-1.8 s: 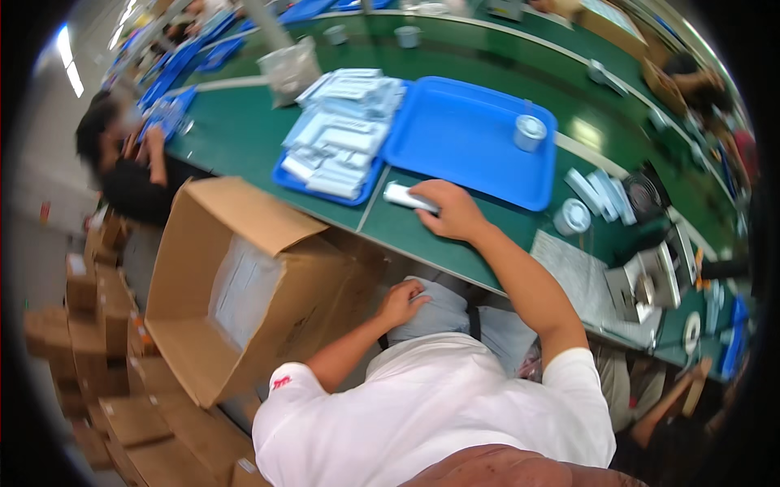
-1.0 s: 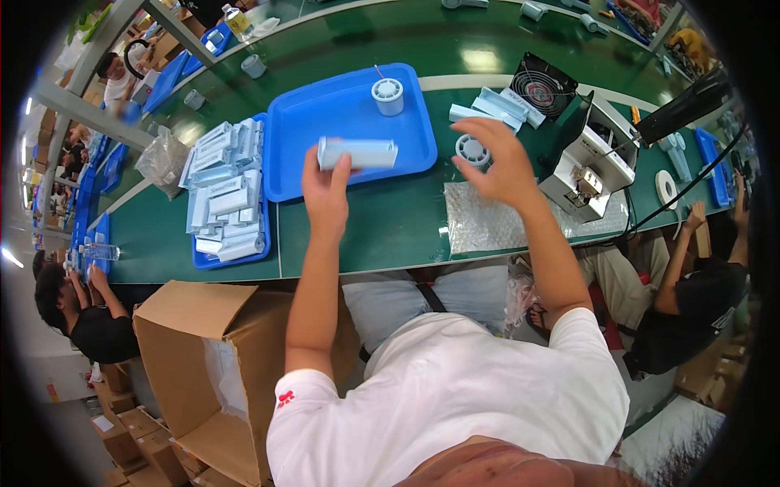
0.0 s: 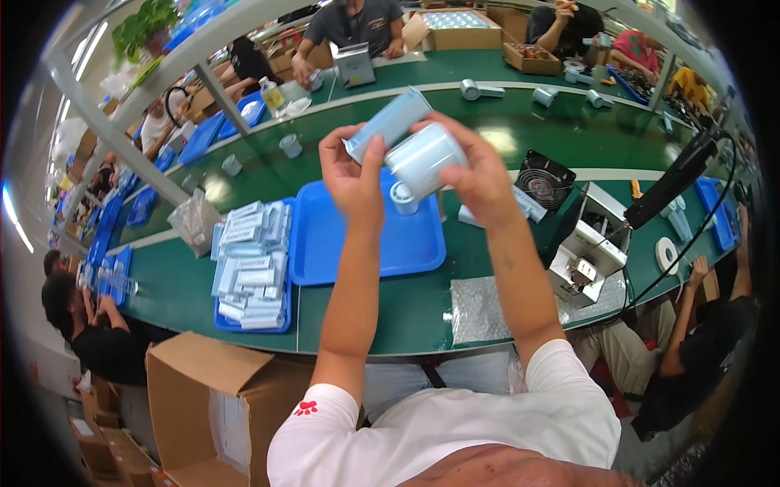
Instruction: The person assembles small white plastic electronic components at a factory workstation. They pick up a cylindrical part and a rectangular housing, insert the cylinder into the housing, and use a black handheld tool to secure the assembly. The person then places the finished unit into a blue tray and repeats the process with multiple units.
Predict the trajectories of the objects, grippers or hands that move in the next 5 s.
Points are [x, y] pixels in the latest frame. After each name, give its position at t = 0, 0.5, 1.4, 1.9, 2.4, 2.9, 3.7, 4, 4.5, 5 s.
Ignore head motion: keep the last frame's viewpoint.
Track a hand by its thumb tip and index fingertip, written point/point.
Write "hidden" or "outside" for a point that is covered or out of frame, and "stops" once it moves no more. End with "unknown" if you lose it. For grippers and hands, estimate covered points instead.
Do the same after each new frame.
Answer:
light blue fan handle housing: [388, 124] [465, 124] [494, 136] [484, 168] [479, 168] [478, 148] [460, 161] [461, 161] [458, 162] [454, 168]
light blue cylindrical fan head: [425, 159] [442, 159] [402, 175] [403, 178] [403, 179] [418, 175] [399, 165] [402, 167] [402, 172] [403, 179]
left hand: [380, 140]/[356, 128] [451, 184]/[423, 143] [421, 173]/[399, 145] [424, 174]/[401, 147] [421, 174]/[398, 152] [428, 179]/[415, 136] [440, 186]/[381, 137] [441, 184]/[382, 139] [436, 184]/[405, 136] [434, 186]/[410, 138]
right hand: [447, 174]/[416, 126] [444, 170]/[445, 122] [488, 153]/[525, 94] [469, 186]/[514, 120] [461, 186]/[504, 121] [456, 171]/[496, 119] [436, 180]/[480, 135] [435, 180]/[481, 136] [433, 183]/[473, 137] [428, 188]/[468, 141]

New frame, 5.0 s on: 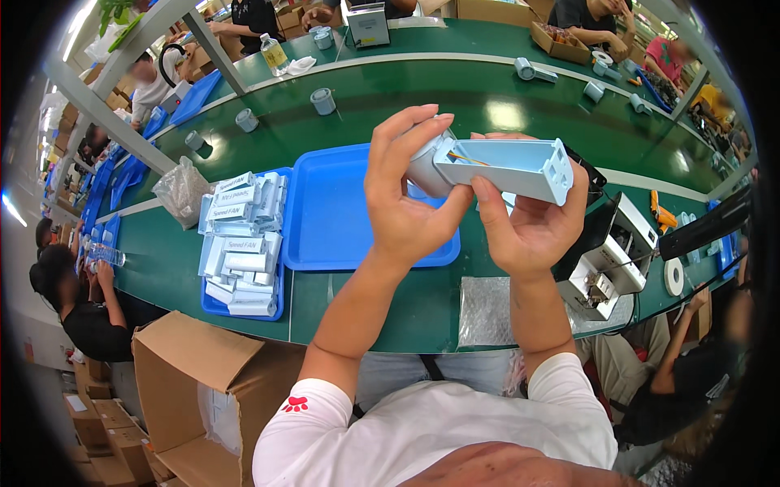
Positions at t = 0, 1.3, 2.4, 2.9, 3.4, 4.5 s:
light blue fan handle housing: [506, 168] [526, 293] [533, 301] [535, 301] [532, 299] [526, 295]
light blue cylindrical fan head: [430, 164] [487, 312] stops
black electric screwdriver: [704, 229] [688, 299] [620, 269] [615, 268] [608, 282] [653, 302]
left hand: [468, 179]/[451, 119] [508, 315]/[506, 293] [517, 317]/[510, 300] [515, 317]/[509, 299] [516, 319]/[508, 300] [510, 315]/[504, 296]

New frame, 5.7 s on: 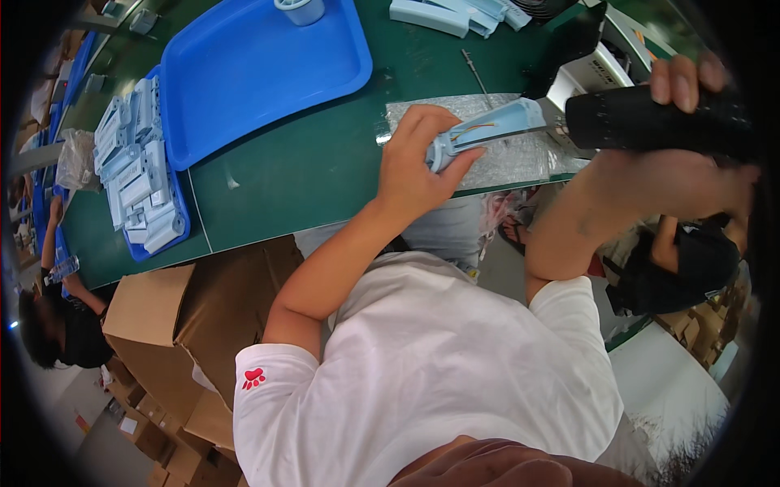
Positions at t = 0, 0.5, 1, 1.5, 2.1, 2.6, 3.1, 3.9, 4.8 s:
light blue fan handle housing: [494, 125] [487, 117] [487, 122] [494, 123] [500, 127] [504, 131] [501, 132] [372, 78] [352, 121]
light blue cylindrical fan head: [440, 152] [433, 149] [434, 151] [439, 152] [444, 153] [445, 154] [445, 156] [375, 140] [350, 172]
black electric screwdriver: [652, 119] [714, 137] [719, 116] [667, 100] [661, 100] [663, 107] [661, 113] [715, 113] [721, 100]
left hand: [475, 153]/[459, 129] [469, 146]/[454, 124] [470, 150]/[455, 125] [473, 150]/[459, 125] [476, 154]/[464, 129] [478, 156]/[465, 130] [476, 156]/[465, 129] [387, 123]/[376, 115] [364, 163]/[347, 140]

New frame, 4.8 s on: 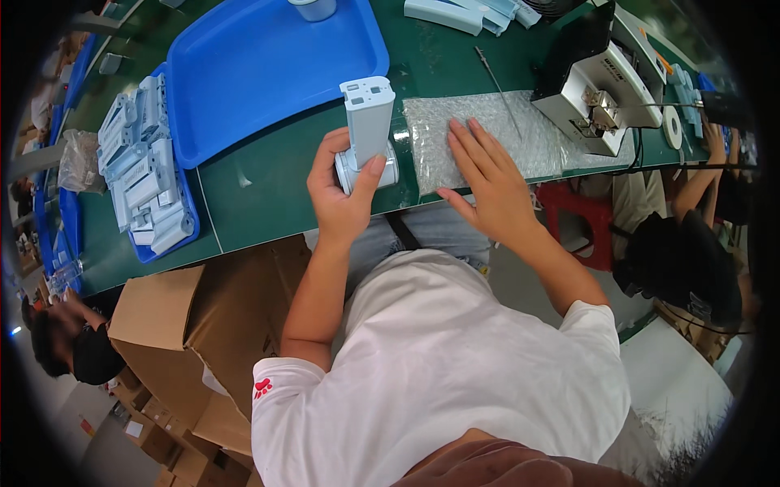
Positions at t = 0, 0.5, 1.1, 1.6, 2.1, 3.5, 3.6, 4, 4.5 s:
light blue fan handle housing: [368, 118] [374, 122] [393, 122] [399, 119] [398, 121] [355, 117] [341, 115] [361, 120] [361, 123]
left hand: [380, 160]/[363, 138] [382, 162]/[364, 139] [392, 163]/[373, 139] [394, 161]/[376, 138] [396, 163]/[376, 140] [373, 157]/[354, 136] [367, 154]/[352, 135] [372, 157]/[357, 137] [375, 160]/[359, 140]
right hand: [443, 191]/[453, 137] [462, 125]/[461, 83] [456, 122]/[469, 103] [466, 120]/[471, 98] [461, 122]/[466, 98] [448, 105]/[450, 88] [437, 88]/[440, 74] [423, 77]/[427, 66] [412, 69]/[416, 64]

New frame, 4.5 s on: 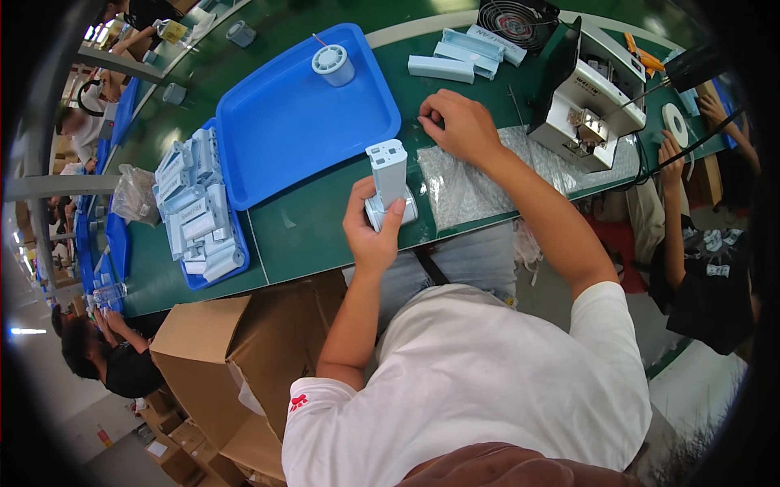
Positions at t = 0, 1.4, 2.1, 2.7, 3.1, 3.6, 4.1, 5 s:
light blue fan handle housing: [389, 172] [494, 9] outside stops
light blue cylindrical fan head: [391, 211] [418, 30] outside outside outside outside outside outside
light blue cylindrical fan head: hidden hidden outside outside [297, 90] [299, 97] stops
light blue cylindrical fan head: [240, 34] [240, 34] [240, 34] [258, 20] [269, 98] [263, 103] stops
left hand: [399, 202]/[386, 185] [378, 223]/[325, 161] [338, 112]/[364, 69] [271, 18]/[253, 8] [284, 105]/[266, 79] [279, 169]/[260, 161] [221, 213]/[196, 213] [425, 97]/[420, 70]
right hand: [427, 121]/[429, 116] outside outside outside [294, 95]/[279, 71] outside [334, 91]/[324, 73] [465, 162]/[472, 130]

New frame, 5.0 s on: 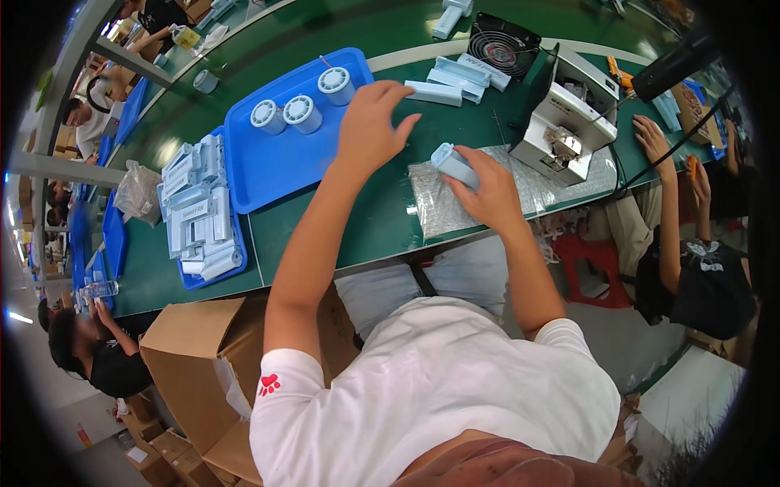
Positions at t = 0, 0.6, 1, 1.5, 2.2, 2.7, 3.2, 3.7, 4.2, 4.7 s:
light blue fan handle housing: [457, 167] [450, 175] [451, 180] [453, 185] stops
light blue fan handle housing: [433, 94] [377, 109] [376, 129] [391, 133] [445, 105] [445, 105] [445, 105] [445, 105] [436, 88] hidden
bunch of light blue housings: [469, 77] [469, 77] [469, 77] [469, 77] [469, 77] [469, 77] [469, 77] [443, 84] [440, 73] hidden
left hand: [415, 118]/[411, 94] [367, 118]/[381, 110] [354, 140]/[386, 124] [374, 140]/[396, 130] [451, 123]/[426, 101] [459, 136]/[449, 116] [456, 142]/[448, 120] [461, 141]/[458, 120] [463, 141]/[458, 120] [466, 142]/[464, 125]
right hand: [449, 178]/[456, 148] [452, 188]/[454, 165] [452, 186]/[451, 163] [453, 193]/[452, 170] [446, 85]/[470, 53] [453, 120]/[475, 67] [453, 117]/[476, 69] [450, 121]/[457, 64] [458, 100]/[454, 64] unknown

